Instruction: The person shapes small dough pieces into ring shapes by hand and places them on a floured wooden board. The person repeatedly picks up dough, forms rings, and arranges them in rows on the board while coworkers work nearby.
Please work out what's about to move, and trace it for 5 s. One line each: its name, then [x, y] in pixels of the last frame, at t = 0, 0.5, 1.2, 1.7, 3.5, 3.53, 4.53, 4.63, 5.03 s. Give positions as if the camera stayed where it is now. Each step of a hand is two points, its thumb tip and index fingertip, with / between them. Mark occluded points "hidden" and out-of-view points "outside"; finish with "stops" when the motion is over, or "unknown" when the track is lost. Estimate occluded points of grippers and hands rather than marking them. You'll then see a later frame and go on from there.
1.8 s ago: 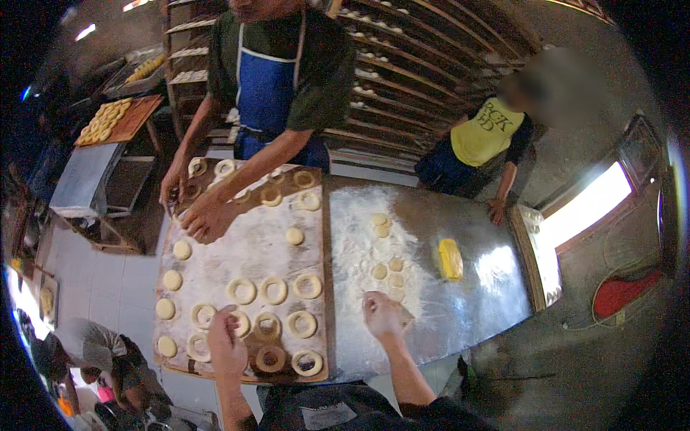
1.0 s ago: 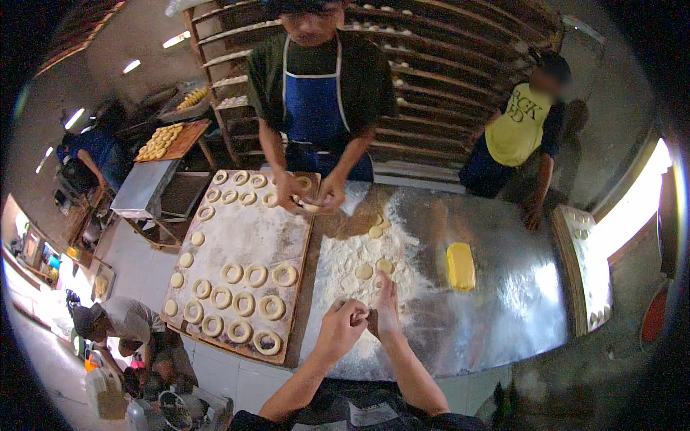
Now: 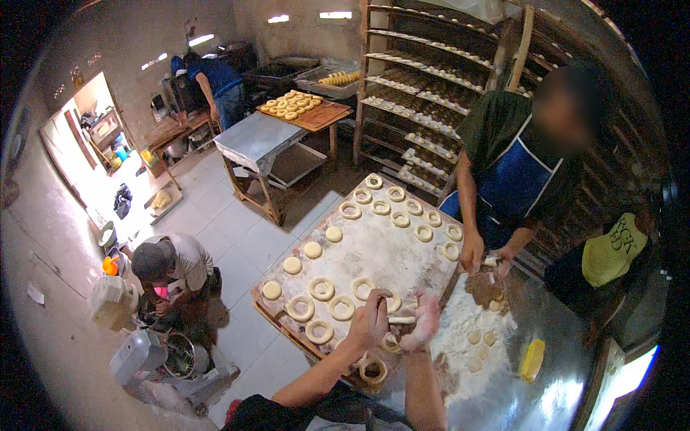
small pale dough piece: [401, 319] [364, 277] [344, 264] stops
small pale dough piece: [313, 250] [313, 250] [313, 250] [313, 250] [468, 366] [467, 363] [346, 263] [331, 253] [324, 238]
left hand: [384, 302]/[386, 293] [351, 260]/[351, 257] [320, 279]/[319, 262] [308, 274]/[298, 261] [456, 368]/[465, 348] [457, 368]/[464, 349] [334, 252]/[335, 252] [329, 245]/[330, 246] [320, 227]/[310, 224]
right hand: [415, 301]/[406, 285] [377, 256]/[368, 251] [336, 292]/[345, 276] [333, 276]/[342, 265] [471, 370]/[472, 352] [473, 367]/[473, 349] [353, 244]/[344, 233] [339, 242]/[337, 233] [331, 222]/[347, 215]

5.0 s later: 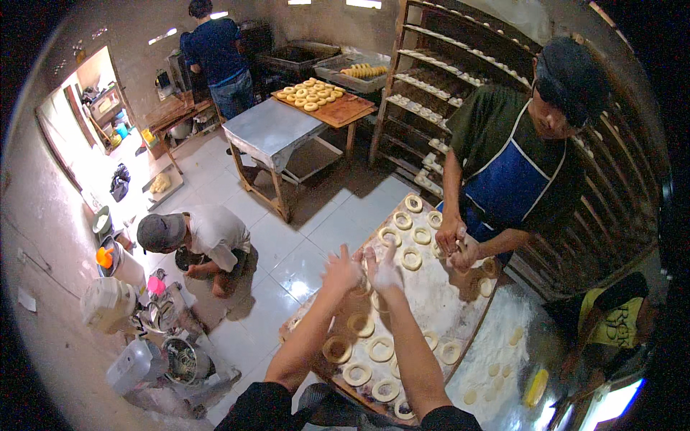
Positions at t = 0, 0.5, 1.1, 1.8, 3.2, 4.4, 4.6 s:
small pale dough piece: [373, 266] [373, 266] [374, 262] [366, 274] [495, 406] [442, 361] [408, 333]
small pale dough piece: [305, 328] [308, 328] [312, 315] [349, 278] hidden hidden hidden
left hand: [357, 255]/[343, 249] [309, 329]/[299, 318] [318, 319]/[319, 307] [339, 289]/[351, 276] [496, 413]/[496, 404] [430, 348]/[431, 338] [395, 322]/[397, 312]
right hand: [372, 253]/[387, 243] [356, 295]/[361, 287] [376, 267]/[374, 259] [373, 278]/[364, 271] [492, 408]/[504, 397] [456, 340]/[443, 324] [430, 326]/[401, 308]

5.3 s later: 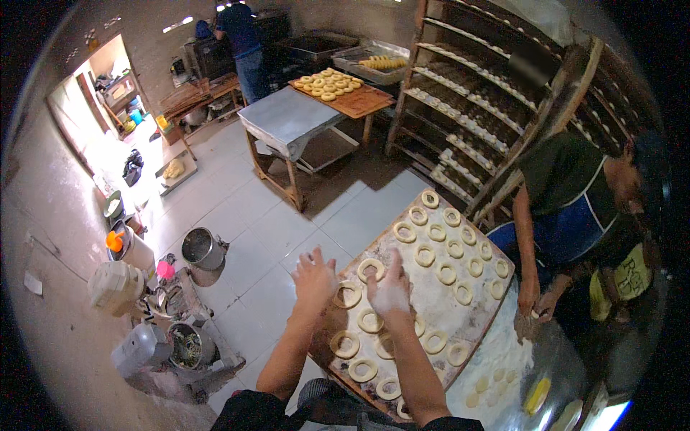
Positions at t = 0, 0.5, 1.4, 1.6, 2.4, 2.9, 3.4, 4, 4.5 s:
small pale dough piece: [482, 385] [482, 385] hidden hidden hidden hidden hidden hidden [489, 405]
small pale dough piece: hidden hidden [493, 392] [488, 402] [399, 349] [336, 313] [321, 320] stops
left hand: [335, 265]/[319, 249] [394, 327]/[399, 314] [478, 397]/[497, 384] [482, 405]/[491, 386] [392, 345]/[397, 335] [340, 313]/[335, 303] [307, 307]/[291, 289] [441, 373]/[454, 363] [496, 411]/[491, 405]
right hand: [369, 273]/[395, 252] [451, 379]/[458, 371] [484, 404]/[492, 384] [496, 393]/[492, 380] [401, 352]/[397, 327] [337, 310]/[339, 290] [335, 318]/[350, 290] [493, 390]/[501, 388] [489, 409]/[502, 398]

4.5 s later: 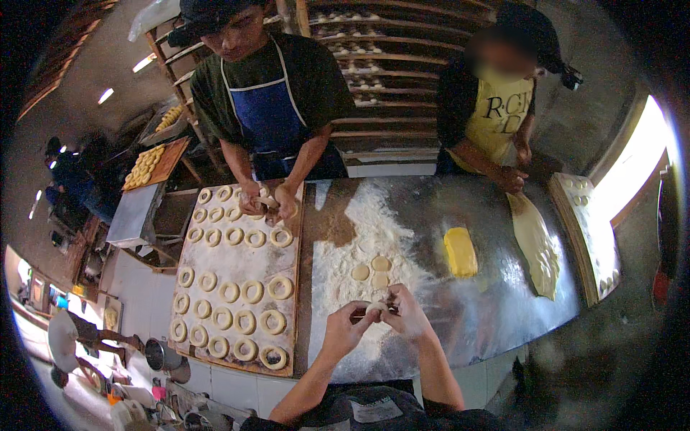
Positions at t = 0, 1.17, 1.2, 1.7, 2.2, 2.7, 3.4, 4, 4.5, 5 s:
small pale dough piece: [376, 308] [269, 292] [271, 293] [262, 265] [253, 266] [245, 267] stops
small pale dough piece: hidden hidden hidden hidden hidden [398, 287] [375, 289] [347, 295] [267, 280] [214, 251]
left hand: [375, 312]/[371, 308] [252, 283]/[253, 276] [251, 280]/[252, 274] [248, 253]/[251, 249] [257, 251]/[248, 237] [291, 273]/[290, 259] [367, 296]/[368, 275] [348, 289]/[343, 280] [269, 280]/[267, 271] [214, 252]/[214, 248]
right hand: [377, 312]/[386, 292] [263, 282]/[265, 268] [264, 279]/[267, 265] [259, 253]/[262, 242] [269, 251]/[285, 222] [394, 279]/[397, 273] [381, 287]/[385, 266] [371, 281]/[355, 275] [274, 268]/[271, 256] [209, 249]/[213, 243]

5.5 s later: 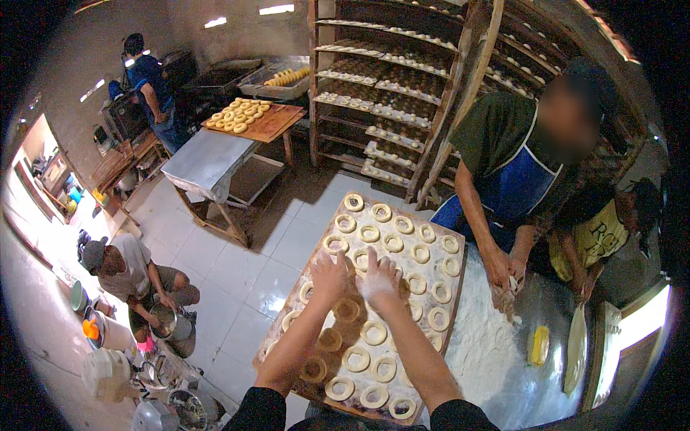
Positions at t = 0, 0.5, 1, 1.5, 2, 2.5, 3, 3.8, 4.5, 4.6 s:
small pale dough piece: [353, 277] [354, 278] [345, 294] [345, 294] [345, 294] [345, 294] [345, 294] hidden hidden hidden
round dough disc: hidden hidden hidden hidden hidden hidden hidden [391, 397] [478, 371] [478, 369]
round dough disc: hidden hidden hidden hidden hidden hidden hidden [355, 390] [467, 377] [468, 374]
left hand: [344, 273]/[337, 250] [350, 287]/[339, 255] [261, 298]/[253, 285] [246, 373]/[243, 370] outside/[414, 427] [414, 428]/[429, 414] outside/[423, 418] [365, 412]/[361, 404] [458, 379]/[461, 372] [466, 376]/[470, 370]
right hand: [360, 277]/[375, 247] [359, 281]/[372, 253] [456, 348]/[464, 339] [471, 401]/[475, 401] [464, 430]/[478, 422] outside outside [449, 424]/[453, 415] [470, 375]/[477, 367] [478, 373]/[483, 365]

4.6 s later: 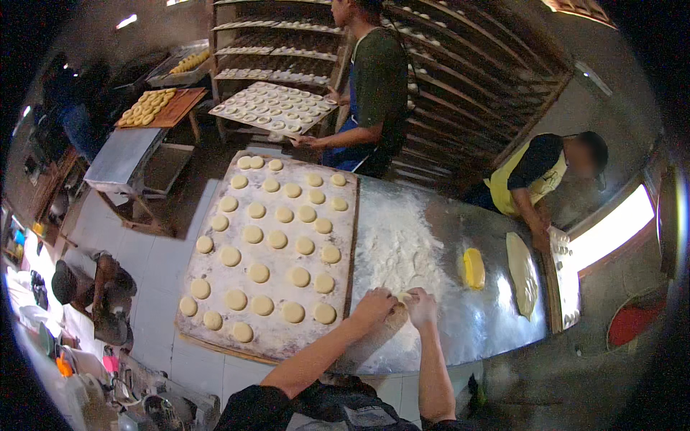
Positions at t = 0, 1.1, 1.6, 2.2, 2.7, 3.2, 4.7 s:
round dough disc: [405, 297] [412, 285] [421, 293] [398, 307] [343, 336] [341, 343] [310, 346]
round dough disc: [292, 312] [396, 277] stops
left hand: [391, 305]/[394, 299] [408, 293]/[402, 280] [419, 297]/[419, 281] [399, 308]/[386, 297] [332, 319]/[331, 318] [328, 320]/[327, 314] [359, 323]/[356, 310]
right hand: [406, 302]/[411, 293] [413, 293]/[418, 285] [416, 289]/[423, 267] [418, 299]/[388, 285] [362, 332]/[338, 308] [369, 330]/[348, 305] [383, 304]/[390, 299]

